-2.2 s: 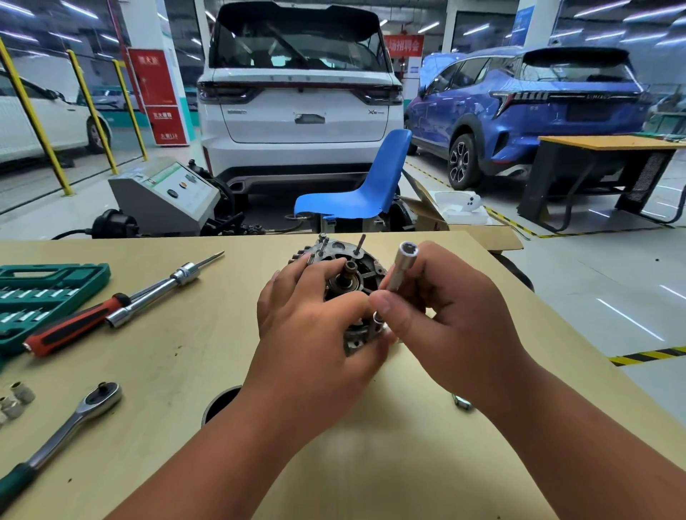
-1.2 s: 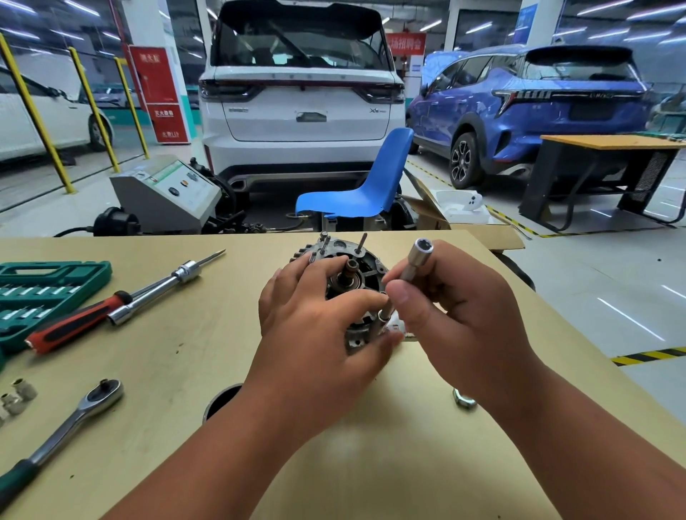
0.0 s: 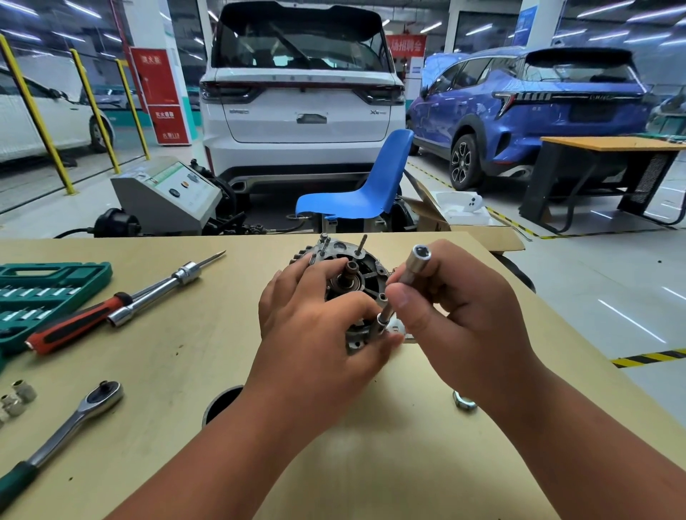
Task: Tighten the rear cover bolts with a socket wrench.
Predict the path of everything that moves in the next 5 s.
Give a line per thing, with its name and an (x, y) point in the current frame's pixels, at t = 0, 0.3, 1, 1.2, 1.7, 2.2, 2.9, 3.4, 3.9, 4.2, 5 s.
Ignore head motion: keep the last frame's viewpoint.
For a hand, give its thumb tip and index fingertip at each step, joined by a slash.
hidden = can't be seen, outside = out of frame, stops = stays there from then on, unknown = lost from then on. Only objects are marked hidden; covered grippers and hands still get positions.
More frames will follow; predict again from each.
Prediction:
chrome socket extension bar: (404, 282) (403, 286) (406, 283) (407, 282) (408, 289) (402, 295) (401, 298) (400, 300) (397, 293) (392, 297) (402, 294)
right hand: (393, 281)/(394, 288) (403, 278)/(384, 274) (397, 277)/(402, 284) (405, 274)/(388, 268) (400, 270)/(399, 277) (402, 270)/(406, 284) (409, 276)/(393, 275) (407, 278)/(390, 280) (408, 280)/(389, 272) (407, 281)/(389, 278) (399, 281)/(383, 278)

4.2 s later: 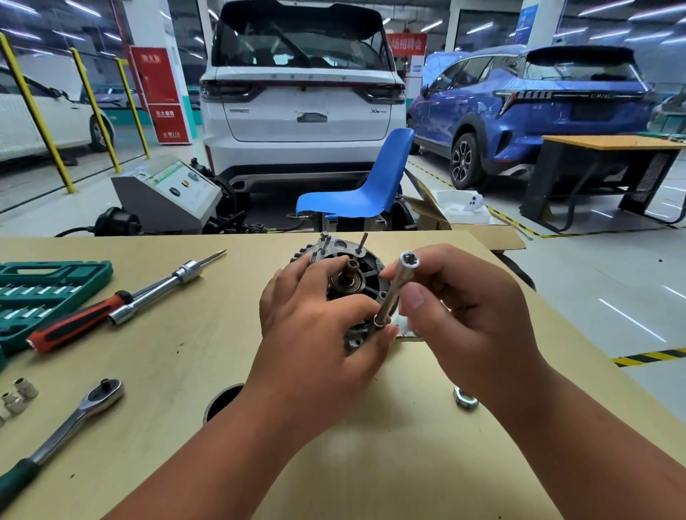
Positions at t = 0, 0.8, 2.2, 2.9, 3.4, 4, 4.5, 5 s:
left hand: (389, 322)/(388, 314) (391, 328)/(377, 317) (389, 319)/(389, 304) (393, 320)/(389, 300) (387, 311)/(384, 294) (395, 324)/(387, 305) (384, 318)/(384, 295) (385, 319)/(385, 304)
right hand: (407, 279)/(389, 276) (400, 279)/(384, 276) (400, 275)/(383, 278) (396, 278)/(402, 284) (392, 280)/(371, 268) (387, 282)/(391, 292) (380, 291)/(388, 289) (389, 282)/(368, 271)

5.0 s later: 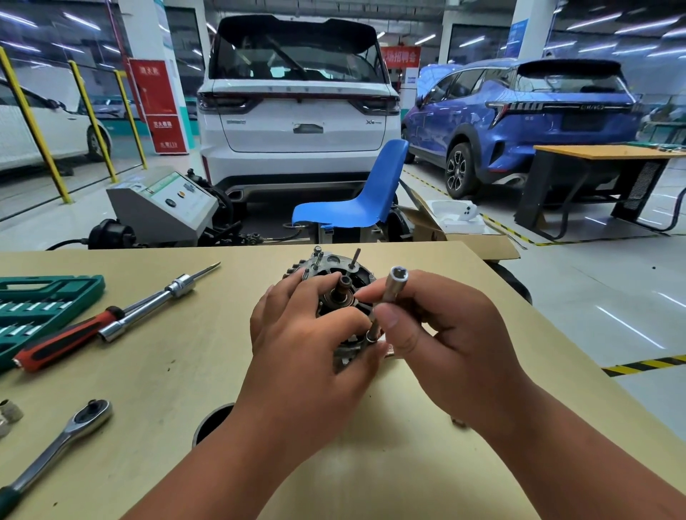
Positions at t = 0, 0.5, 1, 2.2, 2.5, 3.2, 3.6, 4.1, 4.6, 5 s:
left hand: (377, 337)/(378, 320) (380, 341)/(371, 338) (388, 346)/(371, 329) (388, 347)/(363, 340) (382, 343)/(365, 340) (381, 340)/(371, 331) (380, 333)/(372, 330) (373, 334)/(374, 317) (372, 333)/(375, 320) (377, 341)/(371, 315)
right hand: (380, 301)/(359, 290) (384, 295)/(363, 282) (384, 297)/(389, 300) (389, 293)/(382, 300) (393, 290)/(371, 286) (391, 292)/(379, 293) (385, 296)/(365, 282) (370, 304)/(357, 305) (368, 308)/(360, 304) (372, 306)/(367, 310)

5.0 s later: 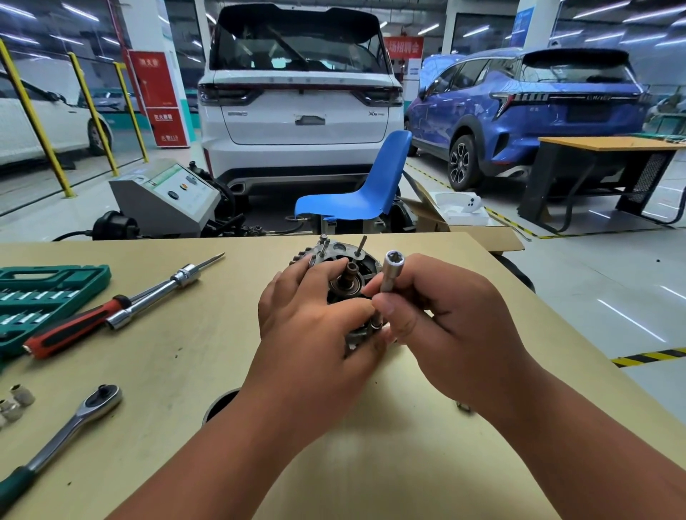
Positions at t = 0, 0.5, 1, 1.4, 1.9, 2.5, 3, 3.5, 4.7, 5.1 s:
chrome socket extension bar: (385, 292) (396, 289) (393, 293) (410, 283) (473, 243) (462, 249) (429, 269) (388, 270) (358, 277) (358, 267)
metal alternator: (347, 296) (348, 297) (347, 296) (347, 293) (352, 297) (328, 308) (324, 312) (323, 313) (310, 305) (316, 309)
left hand: (385, 326)/(378, 301) (383, 321)/(384, 315) (391, 330)/(379, 286) (397, 332)/(382, 311) (350, 313)/(361, 269) (267, 306)/(311, 283) (295, 292)/(321, 290) (336, 292)/(350, 275) (357, 287)/(362, 274) (356, 286)/(363, 275)
right hand: (380, 291)/(375, 295) (387, 284)/(368, 275) (386, 286)/(384, 298) (405, 267)/(399, 286) (493, 212)/(471, 234) (489, 220)/(460, 230) (440, 243)/(418, 241) (374, 283)/(362, 272) (352, 309)/(356, 310) (358, 305)/(348, 292)

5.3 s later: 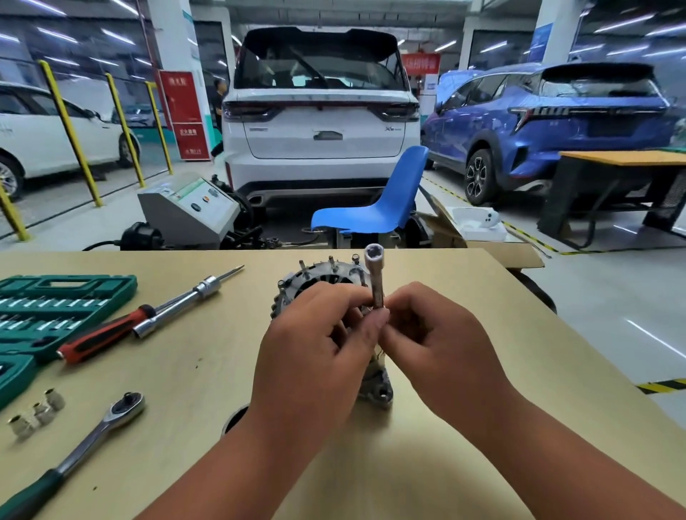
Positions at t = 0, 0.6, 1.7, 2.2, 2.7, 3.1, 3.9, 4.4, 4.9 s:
chrome socket extension bar: (377, 295) (370, 294) (360, 295) (358, 294) (344, 309) (357, 314) (370, 296) stops
left hand: (381, 313)/(384, 302) (369, 305)/(378, 290) (370, 305)/(370, 302) (369, 307)/(369, 303) (369, 309)/(379, 297) (377, 312)/(380, 292) (380, 309)/(381, 306) (373, 312)/(382, 303) (371, 310)/(376, 304)
right hand: (372, 326)/(379, 325) (371, 326)/(367, 315) (367, 326)/(365, 310) (367, 326)/(354, 307) (366, 328)/(358, 312) (372, 326)/(366, 313) (372, 324)/(375, 315) (375, 325)/(371, 305) (376, 321)/(376, 311)

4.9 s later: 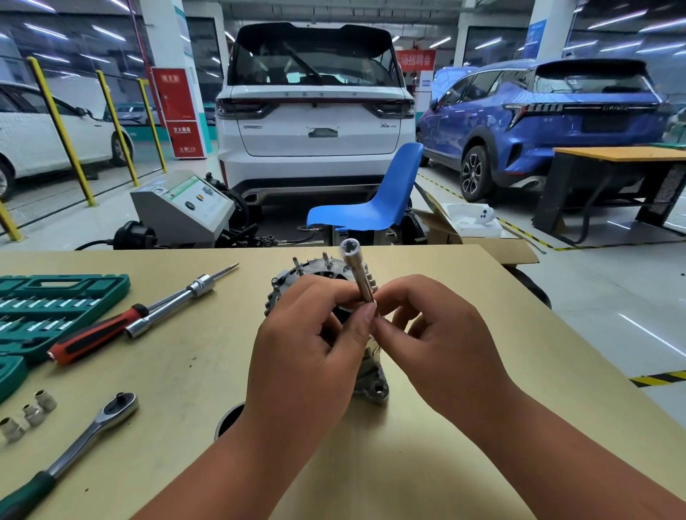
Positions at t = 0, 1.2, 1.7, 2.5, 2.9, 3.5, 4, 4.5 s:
right hand: (370, 317)/(370, 307) (367, 318)/(364, 294) (367, 318)/(366, 292) (365, 322)/(360, 277) (372, 320)/(365, 278) (368, 318)/(363, 294) (368, 319)/(356, 291) (363, 320)/(355, 292)

